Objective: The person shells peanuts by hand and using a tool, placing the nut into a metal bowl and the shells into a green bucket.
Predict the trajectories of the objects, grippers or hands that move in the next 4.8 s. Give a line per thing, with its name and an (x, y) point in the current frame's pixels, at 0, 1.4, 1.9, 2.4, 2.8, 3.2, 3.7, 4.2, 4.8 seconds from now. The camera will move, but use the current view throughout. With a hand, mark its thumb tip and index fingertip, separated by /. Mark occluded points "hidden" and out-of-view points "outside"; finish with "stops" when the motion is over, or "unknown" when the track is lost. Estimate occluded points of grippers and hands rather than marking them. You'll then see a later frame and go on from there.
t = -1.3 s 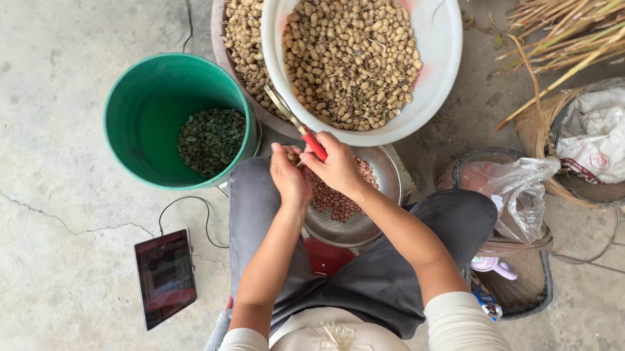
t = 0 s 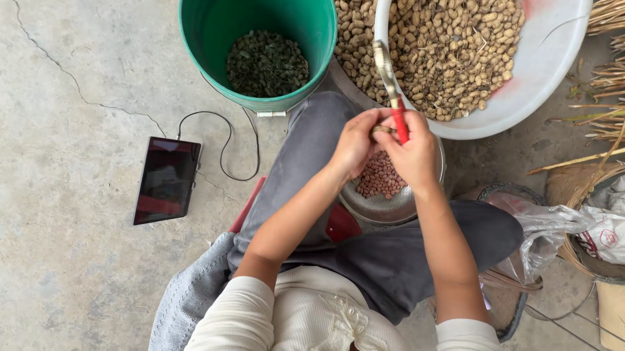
red-handled nut pliers: (394, 95) (404, 164) (404, 163) (443, 150) (445, 127) (449, 128) (442, 129) (435, 129) (444, 124)
peanut pod: (383, 130) (397, 156) (393, 153) (416, 163) (430, 146) (430, 145) (431, 143) (427, 147) (430, 142)
left hand: (372, 114)/(392, 115) (393, 156)/(389, 165) (391, 155)/(389, 162) (408, 168)/(402, 171) (428, 154)/(420, 143) (422, 152)/(418, 143) (430, 147)/(430, 137) (429, 150)/(426, 143) (436, 145)/(431, 138)
right hand: (376, 133)/(390, 124) (402, 182)/(401, 188) (402, 180)/(398, 186) (414, 167)/(421, 165) (427, 153)/(436, 155) (429, 153)/(440, 161) (429, 151)/(444, 140) (422, 155)/(427, 147) (423, 145)/(437, 143)

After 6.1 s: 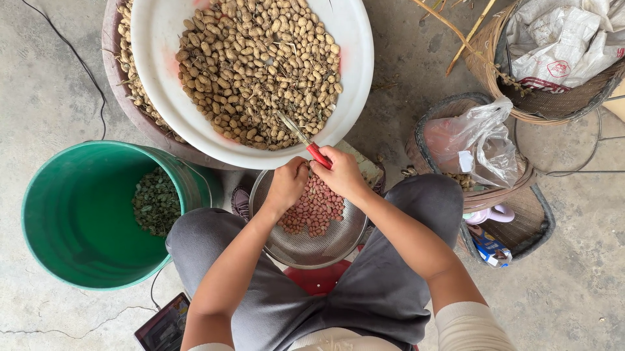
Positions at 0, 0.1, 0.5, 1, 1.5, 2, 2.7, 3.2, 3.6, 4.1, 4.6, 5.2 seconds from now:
red-handled nut pliers: (307, 141) (305, 140) (305, 143) (313, 132) (318, 126) (307, 122) (306, 131) (315, 154) (330, 139) (325, 144) (310, 158) (306, 159)
peanut pod: (308, 164) (305, 163) (311, 164) (310, 160) (312, 158) (259, 156) hidden hidden hidden hidden hidden hidden
peanut pod: hidden hidden hidden hidden hidden hidden hidden hidden (318, 172) (314, 172) (303, 160) (301, 160)
left hand: (304, 164)/(307, 159) (302, 165)/(305, 162) (309, 166)/(312, 163) (312, 165)/(308, 164) (315, 160)/(321, 161) (255, 164)/(258, 159) (264, 160)/(262, 155) (314, 163)/(324, 178) (318, 176)/(320, 175) (314, 175)/(316, 178) (303, 162)/(301, 161) (304, 164)/(299, 162)
right hand: (312, 163)/(317, 157) (309, 165)/(317, 160) (316, 168)/(320, 159) (313, 154)/(316, 155) (316, 151)/(315, 148) (307, 148)/(307, 145) (308, 156)/(306, 155) (314, 185)/(321, 171) (323, 176)/(324, 167) (318, 177)/(322, 169) (315, 177)/(318, 180) (316, 175)/(325, 182)

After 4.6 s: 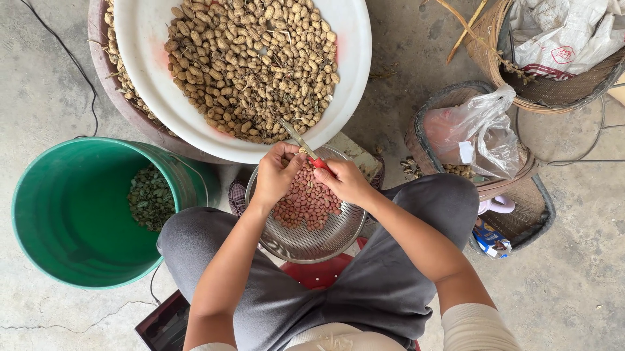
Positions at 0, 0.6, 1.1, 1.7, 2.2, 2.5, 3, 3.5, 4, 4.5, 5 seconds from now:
red-handled nut pliers: (309, 151) (304, 152) (304, 150) (311, 137) (306, 142) (311, 136) (306, 143) (303, 144) (299, 132) (296, 125) (314, 143)
left hand: (302, 155)/(300, 154) (302, 157)/(298, 156) (302, 157)/(299, 154) (312, 168)/(308, 158) (312, 166)/(311, 167) (308, 163)/(310, 167) (307, 170)/(310, 156) (311, 166)/(311, 159) (210, 162)/(201, 161) (223, 174)/(228, 157) (298, 163)/(302, 157)
right hand: (314, 170)/(317, 174) (315, 168)/(324, 176) (315, 168)/(322, 171) (317, 163)/(314, 159) (316, 166)/(317, 158) (314, 163)/(314, 161) (317, 164)/(317, 156) (315, 165)/(315, 154) (305, 156)/(308, 152) (310, 139)/(299, 142) (313, 167)/(315, 169)

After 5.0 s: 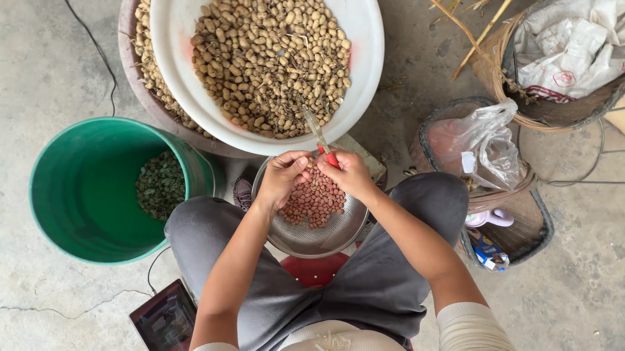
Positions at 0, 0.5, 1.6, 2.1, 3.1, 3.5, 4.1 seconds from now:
red-handled nut pliers: (321, 140) (322, 140) (310, 155) (310, 155) (306, 154) (314, 147) (322, 143)
right hand: (319, 163)/(320, 165) (316, 167)/(321, 165) (316, 173)/(315, 157) (310, 174)/(316, 161) (319, 167)/(317, 154) (317, 165)/(315, 148) (319, 161)/(319, 149)

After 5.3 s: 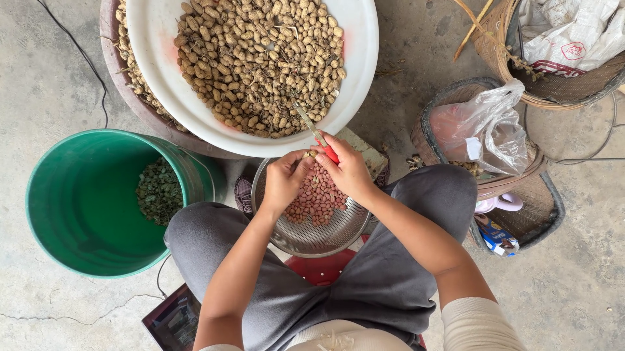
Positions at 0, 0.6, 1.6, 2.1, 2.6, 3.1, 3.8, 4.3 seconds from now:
red-handled nut pliers: (318, 136) (321, 129) (312, 141) (328, 141) (328, 144) (327, 146) (318, 144) (331, 138)
left hand: (310, 161)/(311, 152) (310, 166)/(312, 152) (318, 169)/(318, 156) (314, 164)/(313, 155) (314, 172)/(313, 160) (319, 173)/(316, 157) (304, 167)/(304, 165) (316, 167)/(309, 156)
right hand: (318, 156)/(320, 130) (323, 152)/(320, 130) (322, 159)/(316, 145) (324, 155)/(324, 149) (321, 164)/(319, 146) (321, 164)/(319, 150) (318, 166)/(323, 156) (327, 156)/(329, 152)

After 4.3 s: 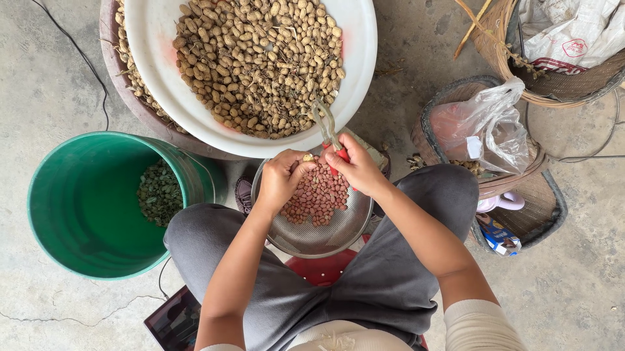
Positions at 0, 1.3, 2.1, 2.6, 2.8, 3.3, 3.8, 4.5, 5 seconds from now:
red-handled nut pliers: (330, 137) (312, 158) (333, 149) (333, 147) (332, 146) (324, 148) (329, 147) (315, 158) (324, 152)
left hand: (315, 166)/(308, 156) (310, 165)/(300, 156) (314, 169)/(313, 153) (314, 168)/(309, 153) (317, 167)/(310, 157) (317, 169)/(316, 166) (316, 170)/(317, 170) (315, 168)/(314, 163) (313, 170)/(314, 171)
right hand: (326, 155)/(328, 152) (312, 175)/(317, 175) (322, 161)/(327, 162) (322, 165)/(318, 156) (321, 165)/(320, 153) (320, 164)/(318, 153) (322, 167)/(317, 156) (317, 172)/(320, 163) (319, 170)/(314, 160)

